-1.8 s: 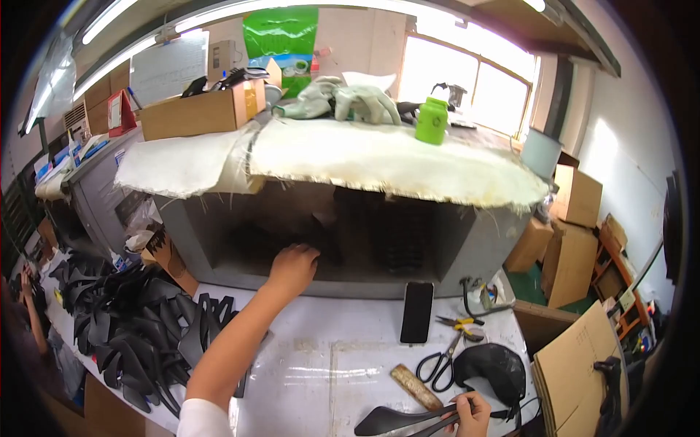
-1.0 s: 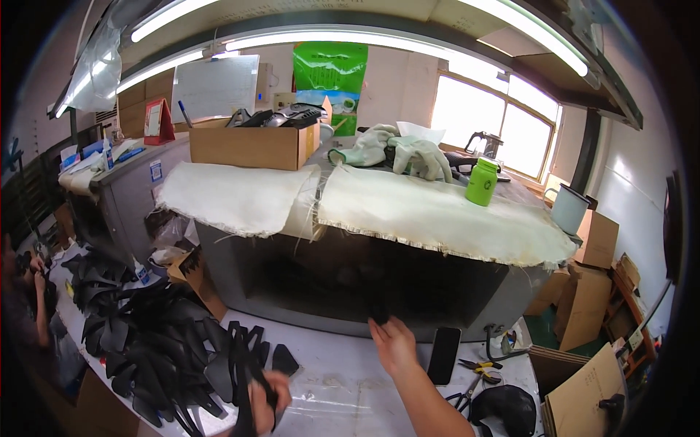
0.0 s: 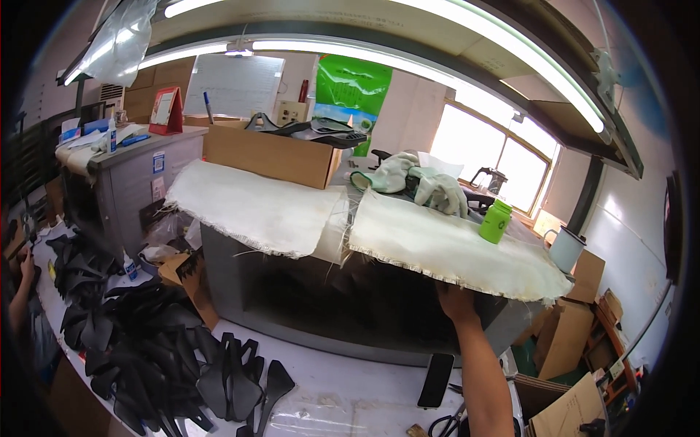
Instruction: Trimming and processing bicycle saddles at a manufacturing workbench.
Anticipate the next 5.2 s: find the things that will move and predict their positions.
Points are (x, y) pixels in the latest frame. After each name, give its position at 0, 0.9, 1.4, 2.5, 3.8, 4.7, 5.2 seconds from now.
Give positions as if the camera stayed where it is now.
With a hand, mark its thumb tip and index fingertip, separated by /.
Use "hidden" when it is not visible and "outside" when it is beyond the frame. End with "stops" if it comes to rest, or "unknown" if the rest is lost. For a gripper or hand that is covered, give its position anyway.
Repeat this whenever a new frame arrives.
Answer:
black foam saddle pad: (245, 430) outside outside outside outside stops
glossy black saddle shell: hidden (375, 412) outside outside outside stops
right hand: (437, 279)/(443, 265) outside outside outside outside outside outside

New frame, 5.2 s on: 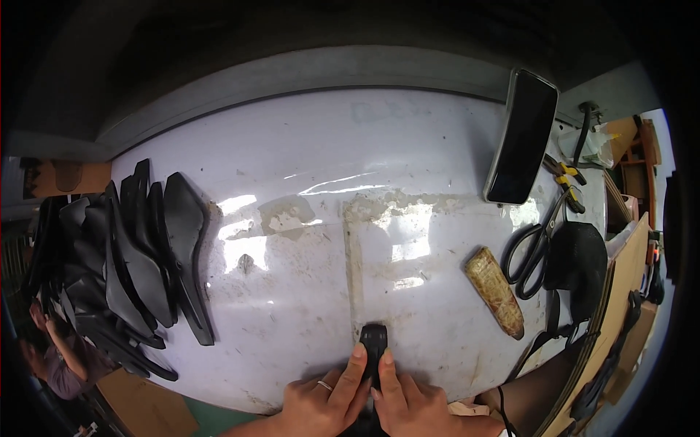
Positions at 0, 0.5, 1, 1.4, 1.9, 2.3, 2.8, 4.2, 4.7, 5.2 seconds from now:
black foam saddle pad: (371, 382) (381, 388) (400, 390) (397, 394) (392, 389) (380, 383) (382, 384) (377, 382) (363, 427) outside
glossy black saddle shell: (369, 402) (371, 409) (383, 411) (381, 410) (377, 407) (380, 387) (379, 385) (377, 382) (350, 413) (377, 417)
left hand: (363, 388)/(363, 352) (365, 375)/(373, 325) (375, 353)/(371, 307) (379, 355)/(374, 309) (376, 354)/(379, 312) (349, 430)/(362, 379) outside/(384, 434) (362, 423)/(354, 397) (336, 421)/(348, 412) outside
right hand: (377, 396)/(390, 356) (391, 397)/(398, 354) outside/(410, 436) outside/(414, 415) (401, 436)/(412, 402) (401, 436)/(408, 399) (401, 429)/(408, 395) (391, 430)/(404, 396) outside outside/(406, 426)

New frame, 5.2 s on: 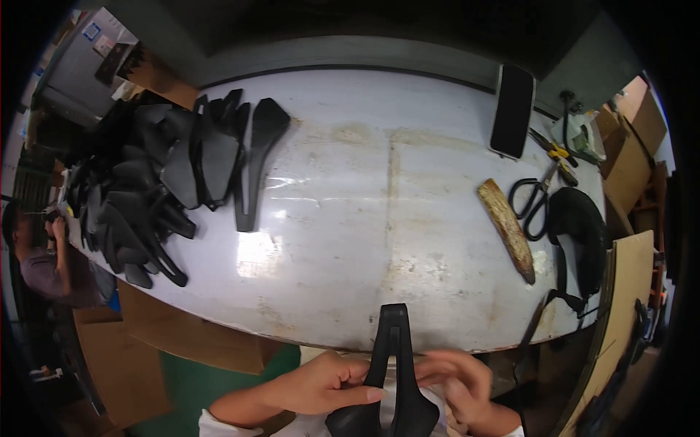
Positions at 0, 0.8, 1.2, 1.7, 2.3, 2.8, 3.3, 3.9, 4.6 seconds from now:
black foam saddle pad: (389, 382) (412, 394) (454, 326) (394, 371) (395, 388) (387, 381) (386, 379) (390, 381) (396, 374)
glossy black saddle shell: (393, 347) (425, 359) hidden hidden hidden hidden hidden hidden hidden
scraper with tape-wrapped handle: (506, 229) (506, 229) (506, 229) (506, 229) (506, 229) (501, 225) (485, 371) (495, 358) (429, 365)
left hand: (379, 394)/(378, 390) (401, 411)/(391, 408) (363, 397)/(393, 341) (385, 359)/(393, 330) (395, 377)/(385, 355) (413, 360)/(425, 331) (423, 354)/(419, 344) (416, 359)/(423, 347) (405, 362)/(420, 347)
right hand: (443, 392)/(422, 367) (420, 421)/(417, 417) (470, 348)/(454, 333) (431, 347)/(418, 312) (420, 361)/(415, 353) (495, 241)/(517, 217) (452, 365)/(461, 358) (469, 388)/(456, 387) outside/(426, 426)

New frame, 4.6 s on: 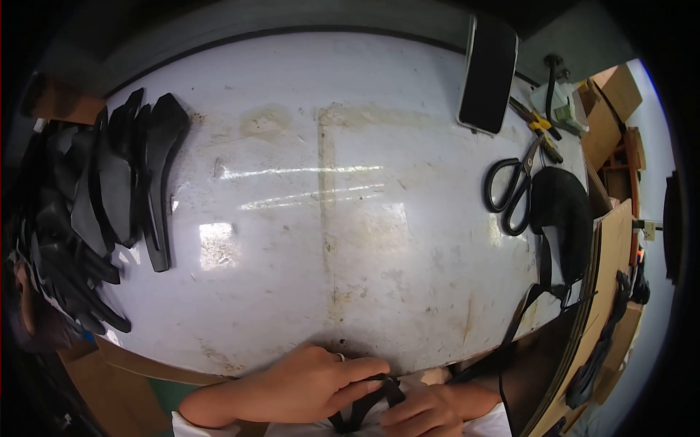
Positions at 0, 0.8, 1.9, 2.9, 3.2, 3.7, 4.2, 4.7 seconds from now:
black foam saddle pad: (364, 404) (369, 402) (369, 367) (394, 383) (375, 393) (359, 386) stops
scraper with tape-wrapped handle: (398, 397) hidden (490, 433) outside outside outside outside outside
left hand: (371, 390)/(387, 372) (364, 387)/(375, 371) (332, 407)/(325, 384) (360, 424)/(370, 398) (346, 427)/(324, 423) (335, 429)/(337, 396) (328, 436)/(355, 401) (327, 436)/(355, 400)
right hand: outside outside/(430, 432) (450, 426)/(463, 396) outside outside outside outside outside

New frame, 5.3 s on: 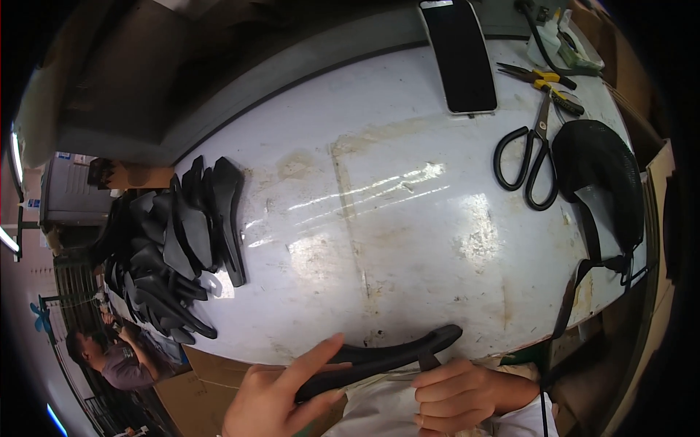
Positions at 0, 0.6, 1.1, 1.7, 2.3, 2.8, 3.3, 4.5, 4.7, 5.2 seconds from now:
black foam saddle pad: (372, 364) (380, 358) (381, 360) (359, 365) (343, 395) (337, 391) (335, 378) (380, 343) (390, 361) (423, 377)
scraper with tape-wrapped handle: (431, 366) (383, 377) (428, 372) (476, 409) (471, 432) (435, 435) (425, 429) (440, 395) (430, 395) (390, 391)
left hand: (344, 389)/(335, 351) (368, 375)/(339, 369) (369, 375)/(343, 371) (431, 357)/(394, 366) (361, 405)/(304, 394) (355, 408)/(305, 403) (336, 393)/(290, 385) (339, 330)/(350, 306) (371, 353)/(376, 324) (412, 382)/(418, 359)
right hand: (420, 432)/(425, 422) outside (418, 433)/(422, 423) (449, 411)/(450, 403) (401, 418)/(406, 399) (378, 408)/(413, 388) (395, 416)/(409, 407) (431, 408)/(439, 394) outside/(422, 424) outside

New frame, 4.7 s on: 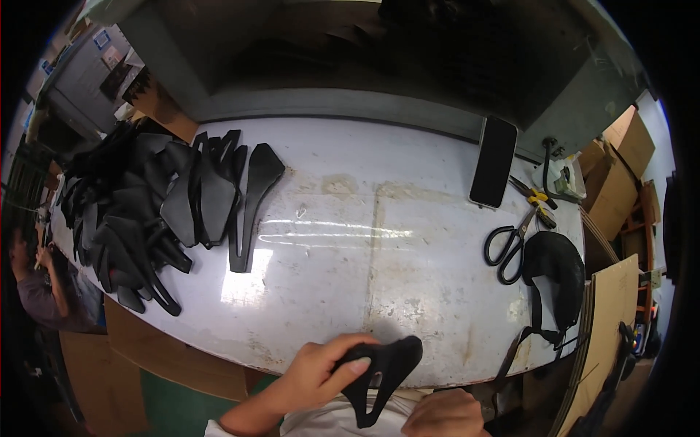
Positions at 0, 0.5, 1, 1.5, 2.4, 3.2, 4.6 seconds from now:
black foam saddle pad: (380, 371) (390, 396) (391, 400) (389, 403) (401, 402) (410, 408) (413, 408)
scraper with tape-wrapped handle: (391, 413) (384, 395) (396, 403) (396, 408) (410, 409) (439, 394) (393, 427)
left hand: (365, 362)/(371, 339) (377, 399)/(387, 380) (378, 403)/(387, 382) (373, 400)/(381, 382) (399, 409)/(399, 386) (394, 429)/(399, 409) (394, 429)/(378, 417)
right hand: outside/(401, 430) outside outside outside outside outside outside

